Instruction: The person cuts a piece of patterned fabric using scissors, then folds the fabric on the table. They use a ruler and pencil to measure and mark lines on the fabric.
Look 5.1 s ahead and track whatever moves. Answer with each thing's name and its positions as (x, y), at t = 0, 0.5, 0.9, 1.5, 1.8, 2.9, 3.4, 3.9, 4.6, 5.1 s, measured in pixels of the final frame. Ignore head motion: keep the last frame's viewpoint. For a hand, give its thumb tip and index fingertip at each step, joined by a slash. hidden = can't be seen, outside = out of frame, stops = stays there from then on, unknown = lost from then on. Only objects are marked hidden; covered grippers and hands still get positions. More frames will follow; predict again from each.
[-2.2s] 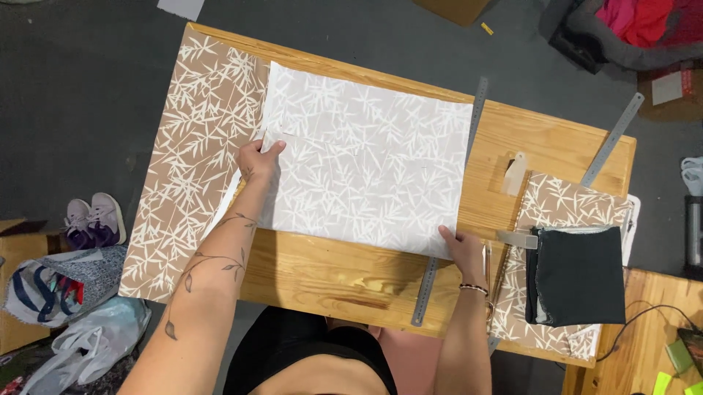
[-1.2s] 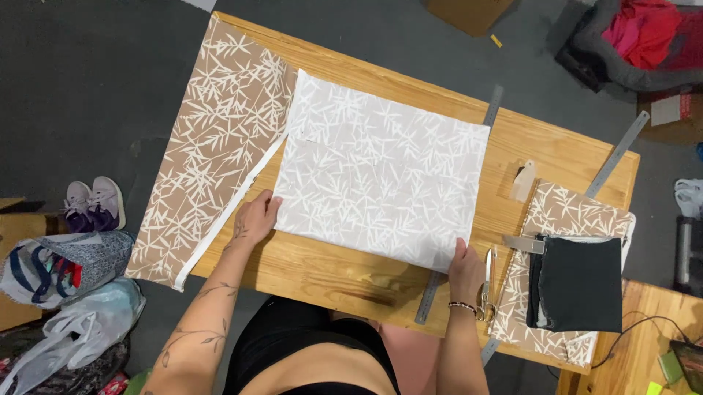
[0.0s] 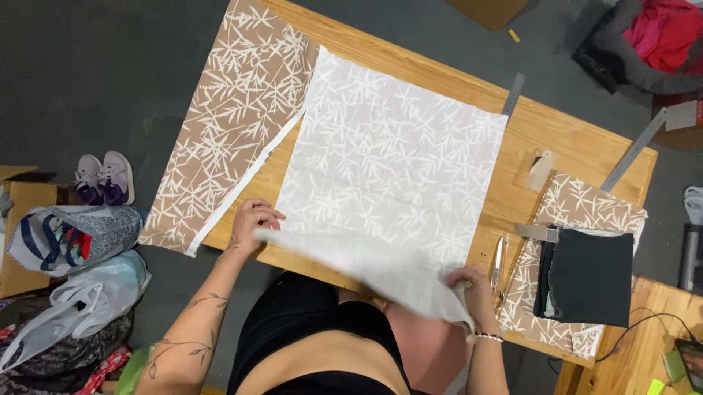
pale leaf-patterned fabric piece: (387, 187) (380, 193) (380, 192) (374, 196) (380, 200) (387, 191) (398, 153) (399, 156) (392, 158) (389, 159)
left hand: (274, 223)/(280, 227) (287, 208)/(282, 206) (291, 206)/(292, 199) (289, 224)/(273, 218) (302, 243)/(287, 240) (289, 189)/(284, 193) (294, 143)/(290, 152) (297, 129)/(303, 141) (288, 179)/(283, 182) (287, 188)/(281, 190)
right hand: (457, 285)/(448, 284) (358, 221)/(349, 211) (296, 205)/(297, 201) (546, 263)/(549, 264) (562, 237)/(561, 231) (486, 247)/(474, 245) (497, 215)/(484, 208) (507, 195)/(493, 194) (470, 232)/(471, 235) (458, 238)/(460, 245)

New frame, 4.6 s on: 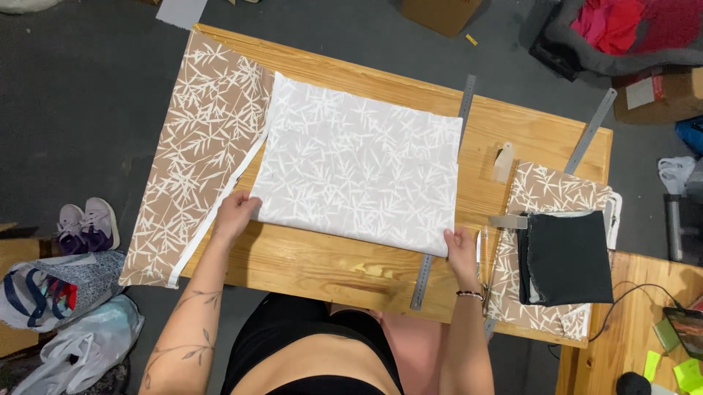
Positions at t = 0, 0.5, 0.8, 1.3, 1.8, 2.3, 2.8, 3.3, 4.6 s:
left hand: (260, 201)/(257, 205) (262, 210)/(257, 213) (260, 212)/(255, 215) (246, 172)/(232, 160) (343, 204)/(335, 176) (342, 192)/(330, 162) (323, 184)/(300, 148) (345, 201)/(350, 173) (341, 189)/(330, 161)
right hand: (444, 230)/(447, 233) (436, 238)/(439, 244) (435, 244)/(439, 249) (461, 258)/(464, 259) (423, 228)/(439, 215) (404, 192)/(425, 175) (403, 193)/(431, 174) (372, 204)/(386, 180) (414, 197)/(435, 184)

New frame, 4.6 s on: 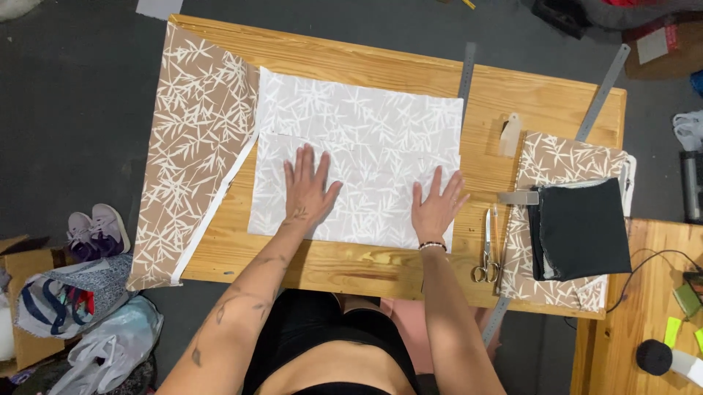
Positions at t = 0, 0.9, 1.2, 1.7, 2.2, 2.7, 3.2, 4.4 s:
left hand: (341, 183)/(327, 155) (296, 155)/(292, 136) (275, 146)/(272, 133) (270, 143)/(264, 139) (268, 144)/(260, 141) (268, 144)/(261, 140) (294, 144)/(286, 120) (321, 172)/(299, 140)
right hand: (417, 184)/(439, 168) (445, 172)/(457, 173) (454, 170)/(462, 167) (452, 171)/(458, 163) (453, 167)/(461, 166) (454, 168)/(457, 167) (439, 168)/(444, 161) (409, 169)/(440, 149)

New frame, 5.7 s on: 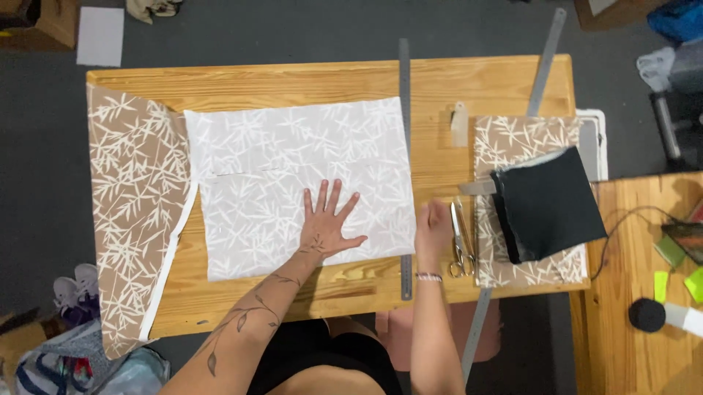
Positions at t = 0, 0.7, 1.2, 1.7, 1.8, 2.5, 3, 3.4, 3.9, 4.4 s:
steel ruler: (409, 165) (417, 227) (429, 236) (414, 264) (413, 265) (415, 260) (414, 254) (416, 260) (416, 266) (416, 267)
left hand: (365, 240)/(358, 195) (369, 248)/(361, 195) (392, 239)/(372, 187) (396, 205)/(402, 180) (398, 206)/(408, 181) (412, 224)/(405, 179) (413, 223)/(404, 179) (413, 221)/(404, 178) (416, 242)/(405, 181) (415, 243)/(405, 180)
right hand: (421, 207)/(431, 204) (411, 295)/(437, 301) (431, 340)/(440, 366) (421, 353)/(431, 378) (421, 354)/(433, 382) (414, 279)/(420, 270) (403, 257)/(414, 241) (404, 257)/(414, 240) (416, 273)/(420, 263) (416, 272)/(419, 263)

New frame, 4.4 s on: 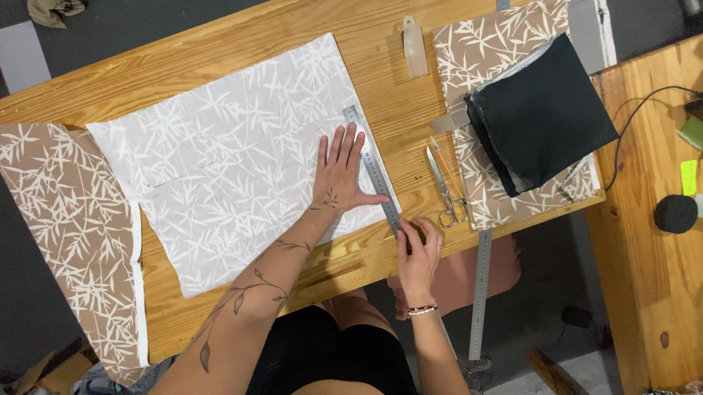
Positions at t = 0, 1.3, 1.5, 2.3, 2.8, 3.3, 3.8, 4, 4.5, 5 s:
steel ruler: (398, 228) (391, 215) (390, 218) (382, 259) (252, 289) (221, 314) (222, 314) (221, 316) (215, 317) (214, 318)
left hand: (391, 202)/(362, 133) (241, 231)/(216, 204) (237, 235)/(204, 209) (232, 243)/(196, 210) (198, 221)/(195, 204) (183, 224)/(174, 203) (198, 236)/(169, 204) (197, 237)/(170, 206) (207, 274)/(168, 208) (208, 278)/(168, 208)
right hand: (400, 232)/(401, 221) (376, 205)/(374, 179) (376, 206)/(373, 181) (379, 288)/(399, 260) (261, 326)/(267, 300) (239, 334)/(244, 309) (241, 330)/(247, 305) (241, 332)/(246, 307) (228, 334)/(242, 305) (226, 336)/(242, 306)

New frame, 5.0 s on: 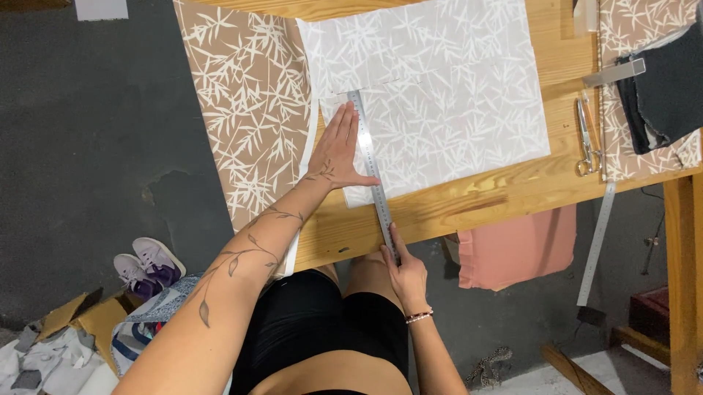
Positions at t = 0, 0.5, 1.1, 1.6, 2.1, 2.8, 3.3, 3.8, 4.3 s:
steel ruler: (386, 225) (385, 224) (385, 225) (384, 225) (406, 220) (549, 144) (558, 132) stops
left hand: (383, 186)/(357, 112) (381, 186)/(357, 112) (381, 188)/(357, 113) (383, 192)/(358, 114) (381, 198)/(363, 114) (391, 193)/(371, 109) (410, 127)/(360, 101) (403, 125)/(360, 95) unknown
right hand: (385, 248)/(394, 225) (382, 248)/(391, 225) (382, 248)/(391, 225) (384, 247)/(391, 226) (406, 248)/(417, 226) (542, 156)/(549, 151) (526, 127)/(534, 111) (489, 93)/(509, 62) (487, 92)/(510, 57)

